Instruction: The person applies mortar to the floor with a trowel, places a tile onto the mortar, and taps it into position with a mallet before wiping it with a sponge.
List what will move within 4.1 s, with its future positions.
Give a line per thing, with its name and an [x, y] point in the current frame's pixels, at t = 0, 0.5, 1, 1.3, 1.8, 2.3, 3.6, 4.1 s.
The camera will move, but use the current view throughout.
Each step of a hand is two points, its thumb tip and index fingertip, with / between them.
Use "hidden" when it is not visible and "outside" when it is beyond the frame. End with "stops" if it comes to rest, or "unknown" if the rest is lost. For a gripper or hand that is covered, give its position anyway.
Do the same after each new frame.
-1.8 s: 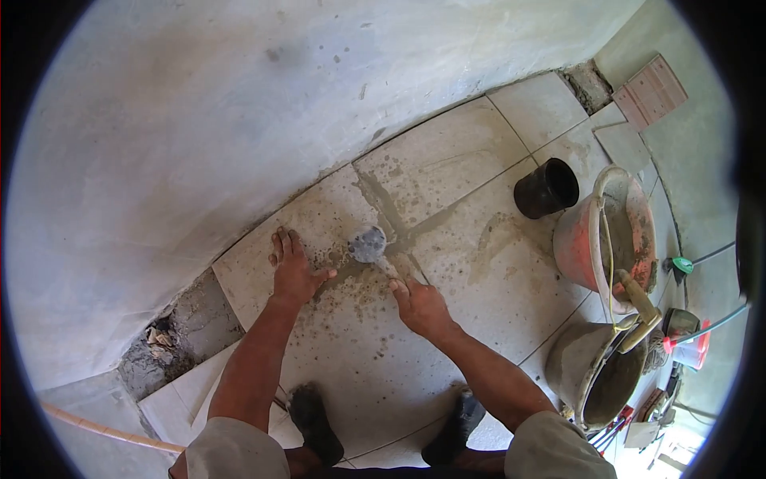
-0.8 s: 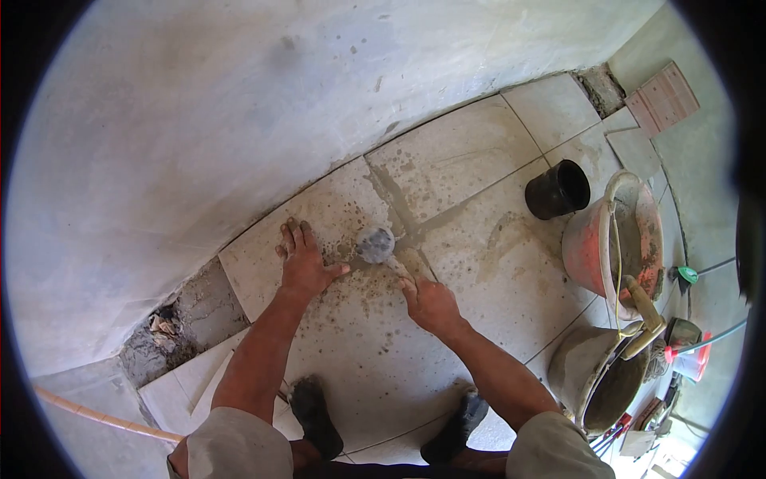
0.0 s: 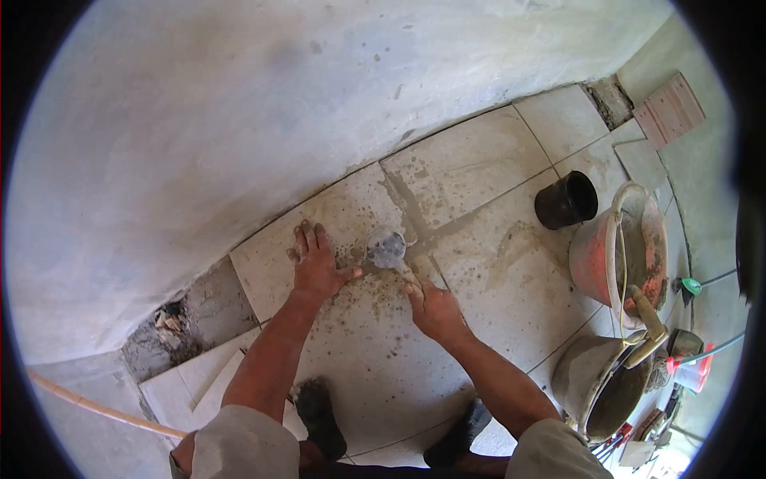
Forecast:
rubber mallet with wooden handle: [396, 261] [391, 250] [375, 257] [370, 263] [382, 255] [400, 244] [393, 248] [394, 235]
right hand: [407, 288]/[421, 296] [404, 281]/[416, 292] [388, 285]/[395, 300] [384, 287]/[392, 302] [392, 289]/[399, 301] [411, 278]/[412, 293] [401, 282]/[404, 293] [397, 272]/[398, 281]

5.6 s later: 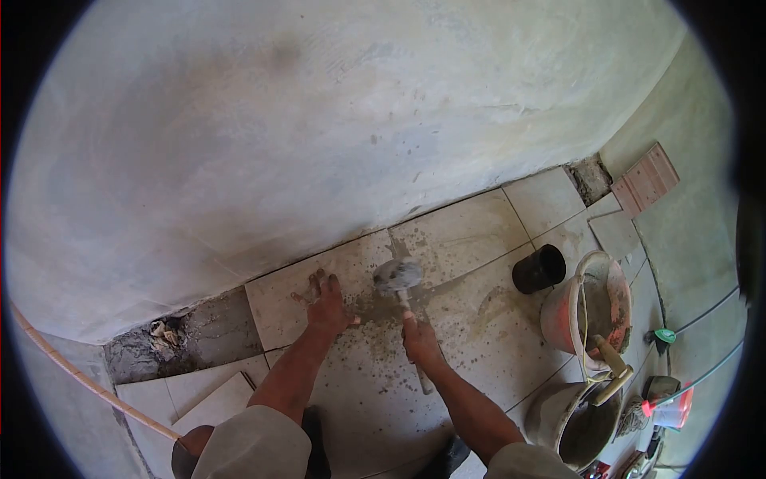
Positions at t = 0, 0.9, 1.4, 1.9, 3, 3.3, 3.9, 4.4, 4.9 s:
rubber mallet with wooden handle: [401, 289] [404, 286] [397, 295] [401, 283] [383, 266] [382, 273] [382, 294] [381, 298] [402, 298]
right hand: [405, 313]/[405, 338] [407, 311]/[402, 336] [405, 315]/[403, 330] [401, 313]/[399, 327] [387, 294]/[386, 304] [385, 301]/[385, 311] [390, 316]/[391, 327] [389, 324]/[394, 333] [406, 326]/[404, 340]

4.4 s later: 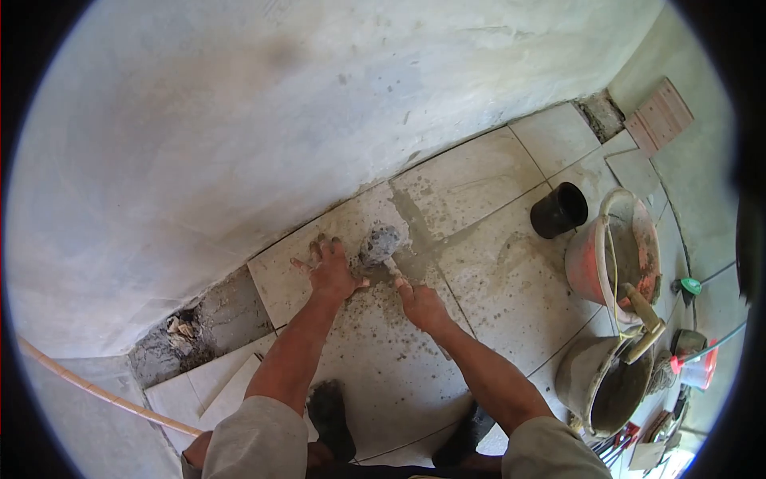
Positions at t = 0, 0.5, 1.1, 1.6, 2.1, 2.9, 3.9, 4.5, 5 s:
rubber mallet with wooden handle: [387, 256] [405, 261] [330, 290] [327, 292] [453, 242] [341, 247] [330, 247] [338, 236] [360, 240]
left hand: [367, 283]/[335, 240] [270, 271]/[255, 238] [297, 320]/[260, 304] [297, 320]/[265, 301] [290, 318]/[263, 303] [279, 302]/[258, 282] [331, 308]/[317, 278] [333, 293]/[321, 264] [342, 295]/[327, 262]
right hand: [397, 284]/[406, 293] [418, 284]/[418, 299] [356, 319]/[363, 326] [350, 319]/[362, 327] [456, 278]/[460, 291] [368, 281]/[382, 284] [358, 282]/[374, 282] [365, 270]/[379, 276] [380, 277]/[392, 281]

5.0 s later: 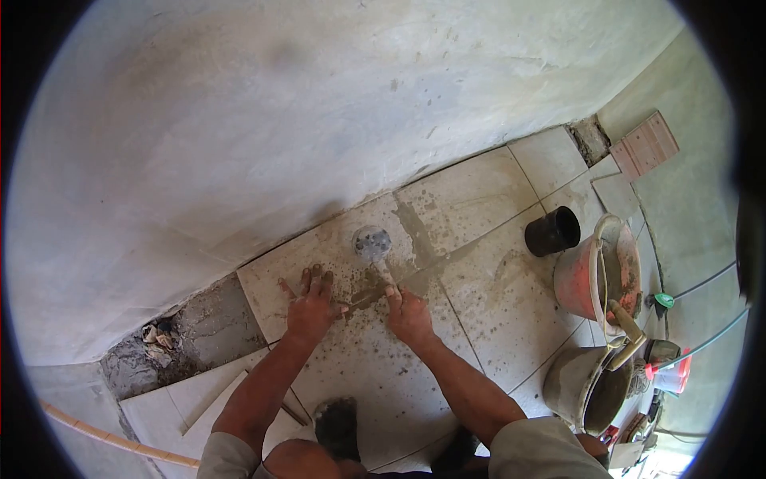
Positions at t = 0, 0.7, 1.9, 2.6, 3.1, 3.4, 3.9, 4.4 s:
rubber mallet with wooden handle: [378, 256] [363, 273] [525, 307] stops
dirty yellow sponge: [562, 424] [562, 424] [562, 424] [635, 398] [692, 362] [533, 262] [499, 225] [482, 227]
left hand: [345, 310]/[328, 275] [345, 312]/[328, 275] [315, 321]/[302, 289] [338, 324]/[330, 286] [347, 318]/[339, 281] [340, 324]/[327, 291] [336, 329]/[326, 300] [310, 323]/[302, 301]
right hand: [387, 293]/[397, 296] [382, 304]/[393, 307] [558, 456]/[559, 452] [595, 440]/[600, 439] [696, 380]/[710, 366] [555, 262]/[549, 240] [480, 238]/[503, 215] [469, 226]/[490, 216]

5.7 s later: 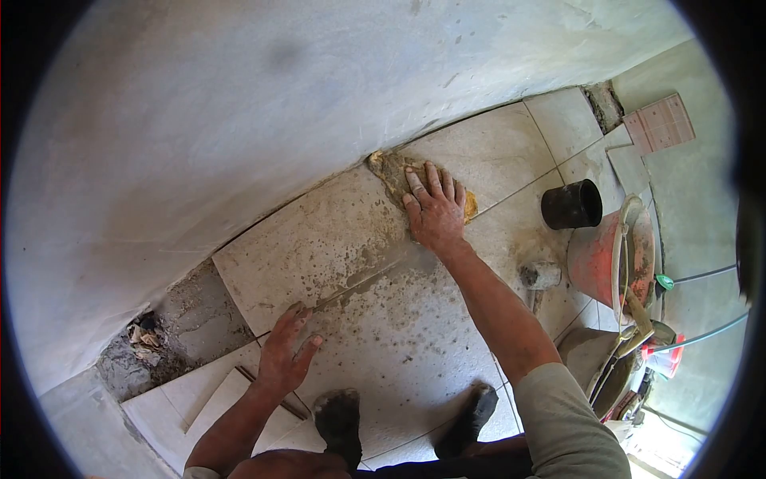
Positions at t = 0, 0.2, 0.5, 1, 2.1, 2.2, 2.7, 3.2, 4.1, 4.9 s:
dirty yellow sponge: [416, 186] [414, 187] [401, 196] [335, 247] [312, 335] [293, 329] [474, 247] [449, 234] [279, 352] [452, 246]
right hand: [408, 199]/[413, 170] [404, 202]/[410, 172] [386, 218]/[400, 181] [313, 279]/[331, 233] [279, 353]/[269, 328] [302, 338]/[299, 305] [504, 230]/[516, 212] [433, 265]/[460, 229] [268, 388]/[251, 353] [457, 284]/[461, 269]

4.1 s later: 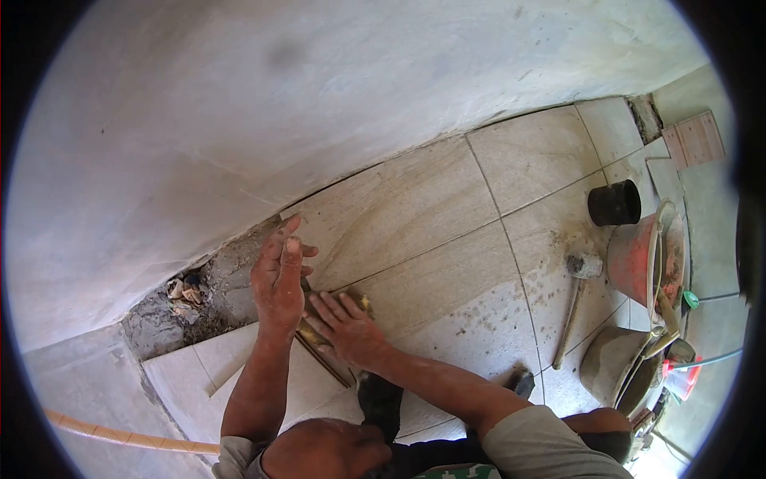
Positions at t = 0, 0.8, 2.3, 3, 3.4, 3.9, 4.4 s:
dirty yellow sponge: [336, 314] [515, 222] [421, 226] [579, 136] [526, 131] [368, 189] [508, 187]
left hand: [291, 239]/[299, 225] [330, 239]/[331, 221] [311, 229]/[317, 211] [341, 238]/[332, 233] [373, 224]/[365, 216] [317, 206]/[314, 195] [279, 215]/[291, 200]
right hand: [321, 348]/[309, 310] [518, 257]/[521, 245] [433, 235]/[435, 234] [568, 136]/[587, 130] [519, 155]/[532, 138] [357, 217]/[362, 190] [496, 210]/[509, 196]

